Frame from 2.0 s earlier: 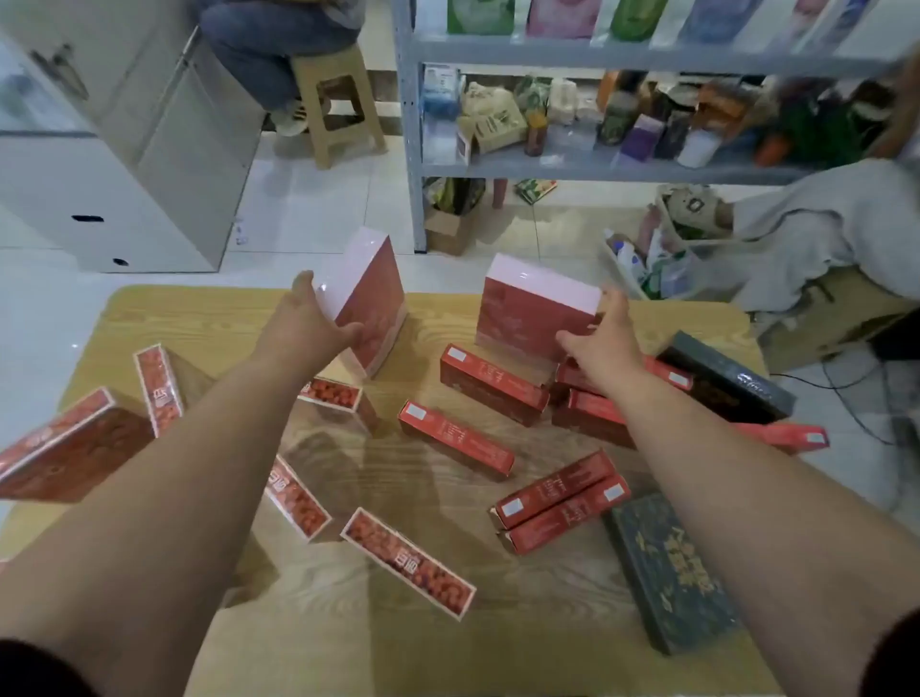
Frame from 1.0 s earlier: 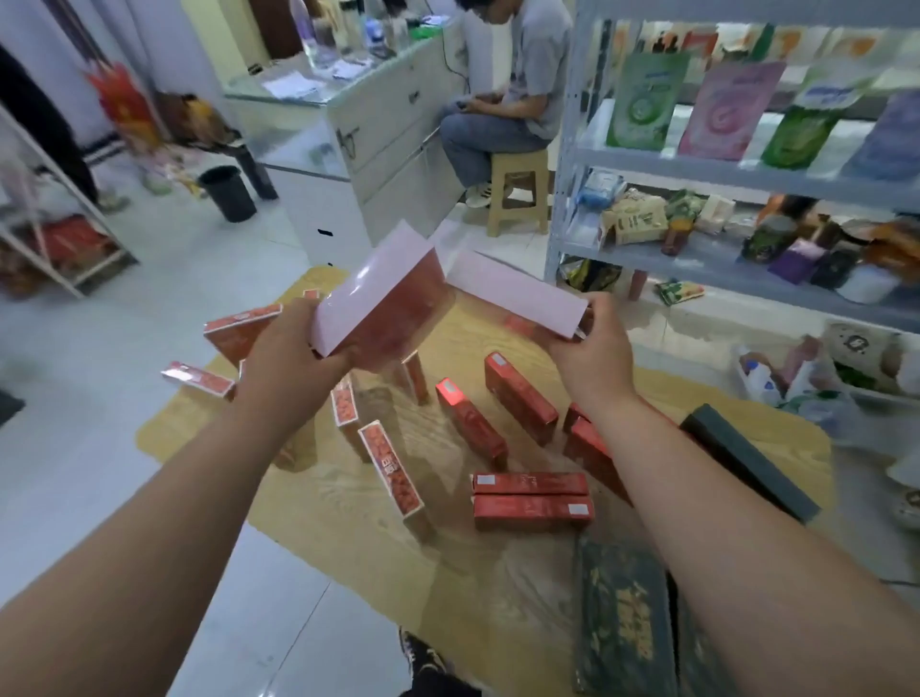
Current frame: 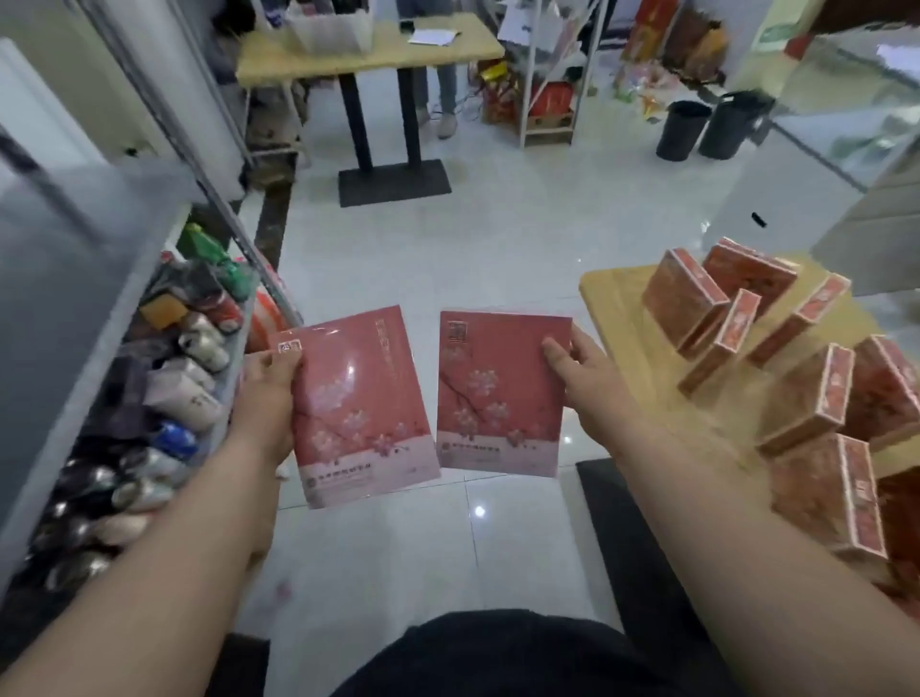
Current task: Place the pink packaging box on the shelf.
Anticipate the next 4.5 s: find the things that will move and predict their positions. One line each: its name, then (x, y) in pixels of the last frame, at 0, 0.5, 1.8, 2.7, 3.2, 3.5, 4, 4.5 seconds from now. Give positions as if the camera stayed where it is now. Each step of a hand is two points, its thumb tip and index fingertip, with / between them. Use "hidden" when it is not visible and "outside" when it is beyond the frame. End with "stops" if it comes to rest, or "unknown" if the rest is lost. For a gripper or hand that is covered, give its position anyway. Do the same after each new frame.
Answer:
pink blossom-print box: (356, 405) (258, 463) hidden hidden hidden hidden hidden hidden
pink blossom-print box: (502, 392) (385, 387) hidden hidden hidden hidden hidden hidden
left hand: (303, 347)/(302, 352) (172, 437)/(171, 449) unknown
right hand: (540, 338)/(537, 324) (383, 310)/(373, 321) unknown

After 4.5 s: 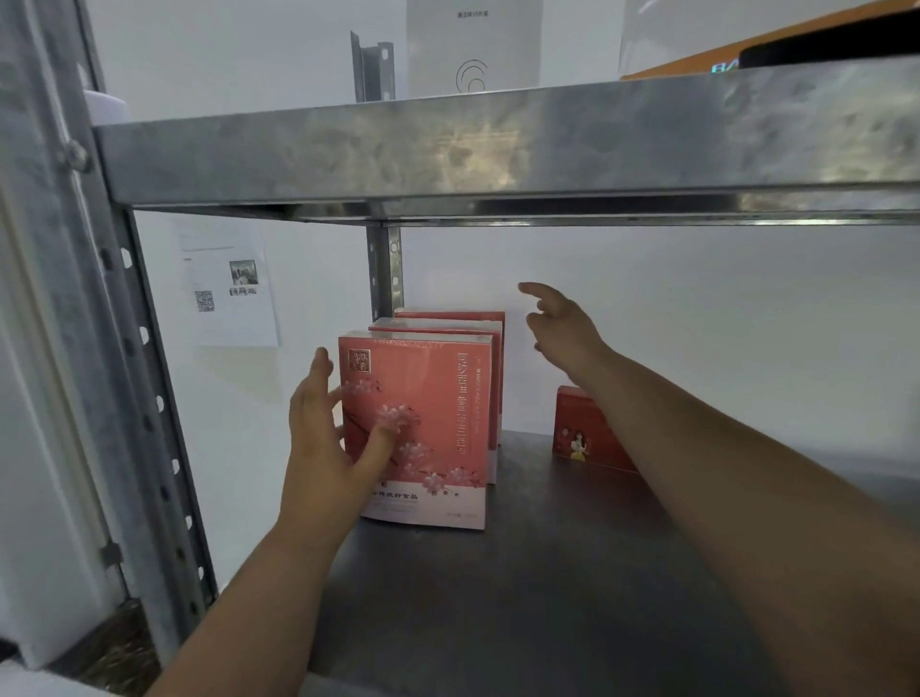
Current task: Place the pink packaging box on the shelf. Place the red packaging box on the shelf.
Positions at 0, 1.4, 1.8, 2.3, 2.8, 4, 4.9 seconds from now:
pink blossom-print box: (417, 430) (419, 426) (419, 421) (432, 417) (409, 415) stops
pink blossom-print box: (490, 398) (490, 398) (492, 408) (431, 334) (431, 334) hidden hidden
left hand: (400, 416)/(324, 350) (392, 442)/(339, 369) (390, 445)/(345, 369) (382, 447)/(331, 382) outside unknown
right hand: (534, 311)/(520, 281) (521, 320)/(514, 299) (487, 406)/(490, 373) (482, 467)/(505, 406) outside unknown

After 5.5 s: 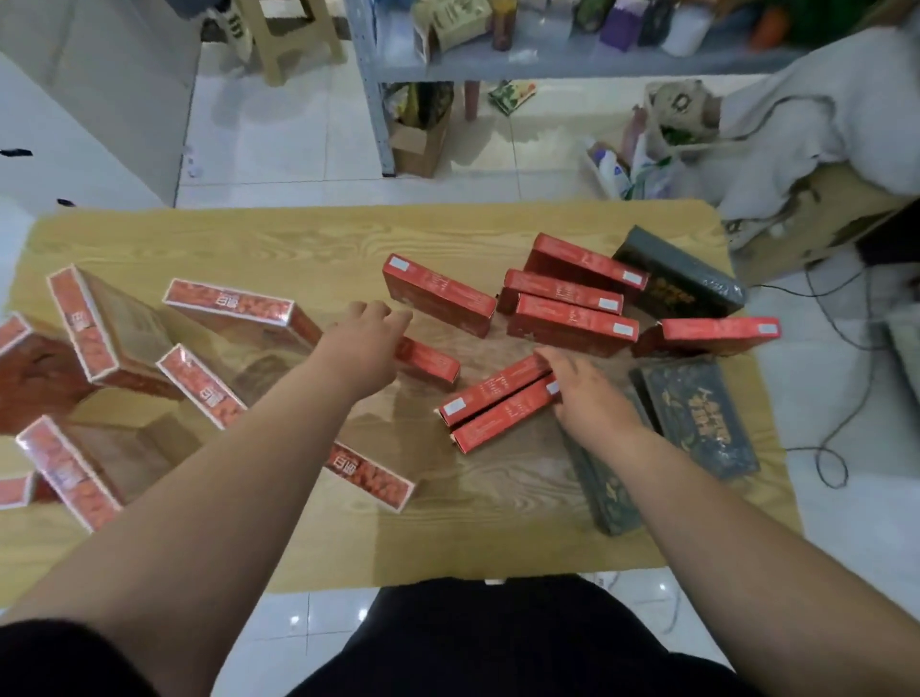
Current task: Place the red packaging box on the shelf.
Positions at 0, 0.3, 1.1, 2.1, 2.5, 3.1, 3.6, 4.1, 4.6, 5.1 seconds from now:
red box with gold deer: (414, 358) (416, 359) (434, 474) outside outside hidden hidden hidden hidden hidden
red box with gold deer: (507, 414) (515, 413) (578, 393) outside outside hidden hidden hidden hidden hidden
left hand: (384, 362)/(401, 319) (381, 351)/(390, 339) (396, 501)/(355, 477) outside unknown
right hand: (560, 405)/(539, 350) (566, 408)/(558, 380) (632, 360)/(619, 345) outside outside unknown

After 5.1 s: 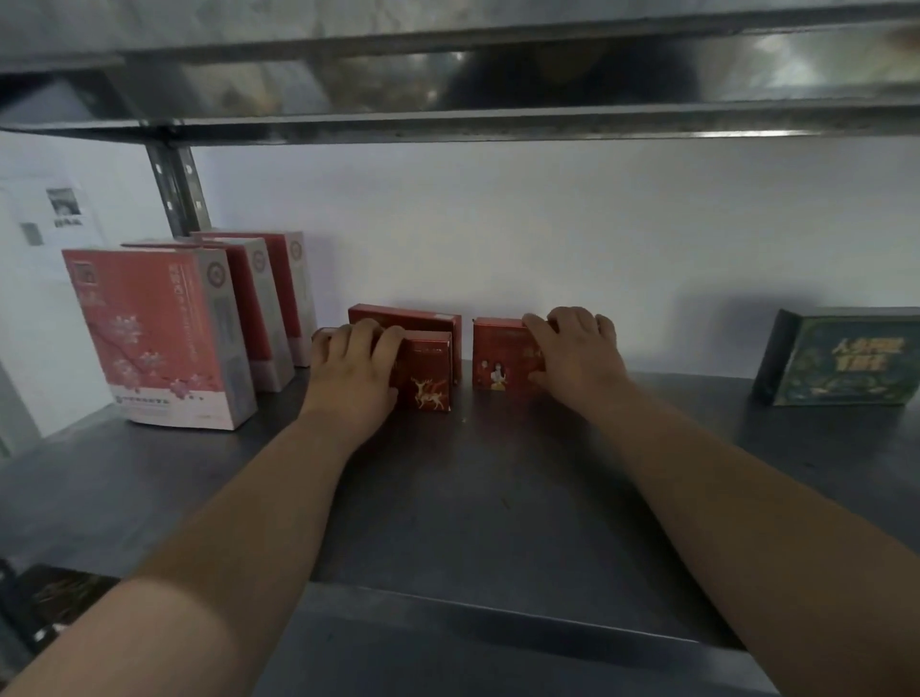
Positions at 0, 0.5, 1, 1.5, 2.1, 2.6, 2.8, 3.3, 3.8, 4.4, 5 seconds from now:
left hand: (388, 393)/(389, 330) (402, 390)/(396, 328) (398, 393)/(395, 332) (396, 395)/(392, 333) (400, 391)/(400, 333) (551, 637)/(556, 533) outside unknown
right hand: (529, 372)/(532, 312) (496, 336)/(499, 301) (444, 317)/(439, 314) (475, 346)/(487, 316) (497, 373)/(496, 332) (619, 658)/(617, 571) outside unknown

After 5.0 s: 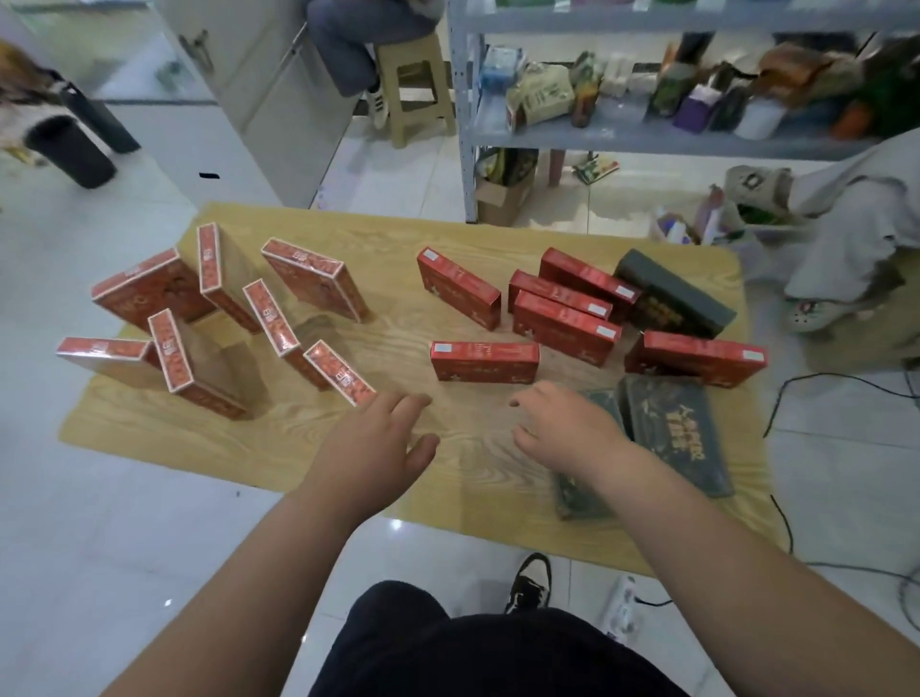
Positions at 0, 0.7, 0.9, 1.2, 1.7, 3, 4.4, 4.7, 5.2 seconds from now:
red box with gold deer: (460, 287) (459, 282) (466, 291) (461, 298) (408, 326) outside hidden hidden hidden
red box with gold deer: (484, 361) (483, 355) (484, 357) (491, 356) (565, 348) outside hidden hidden hidden
left hand: (432, 434)/(422, 407) (424, 292)/(438, 245) (425, 287)/(446, 256) (423, 292)/(432, 277) (360, 332)/(355, 300) outside unknown
right hand: (514, 421)/(510, 396) (524, 363)/(528, 337) (522, 371)/(520, 354) (524, 376)/(534, 354) (608, 318)/(604, 314) outside unknown

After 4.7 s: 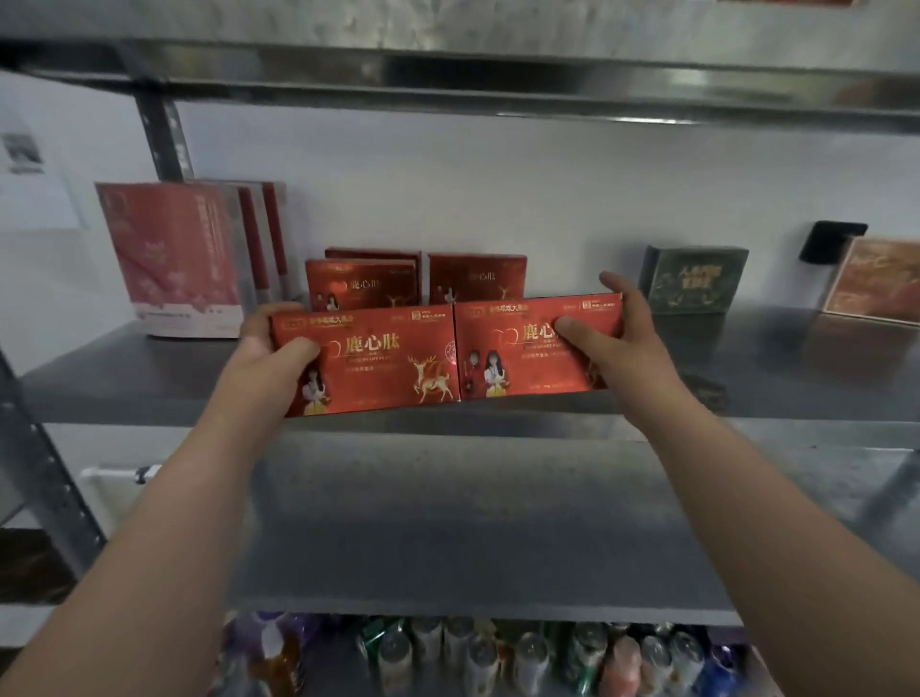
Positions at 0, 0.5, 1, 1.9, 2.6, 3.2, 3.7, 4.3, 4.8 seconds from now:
red box with gold deer: (368, 359) (372, 313) (365, 307) (368, 307) (368, 307) (359, 305) (359, 305) hidden hidden
red box with gold deer: (539, 346) (500, 298) (489, 305) (482, 296) (480, 294) (479, 294) (479, 294) hidden hidden
left hand: (312, 341)/(308, 310) (342, 293)/(327, 264) (325, 303)/(327, 271) (333, 311)/(335, 268) (332, 312)/(335, 268) (379, 331)/(383, 315) (535, 521)/(548, 460) outside unknown
right hand: (562, 315)/(596, 276) (512, 283)/(540, 259) (504, 296)/(520, 274) (486, 299)/(491, 261) (478, 320)/(470, 287) (471, 345)/(470, 327) (600, 572)/(590, 522) outside unknown

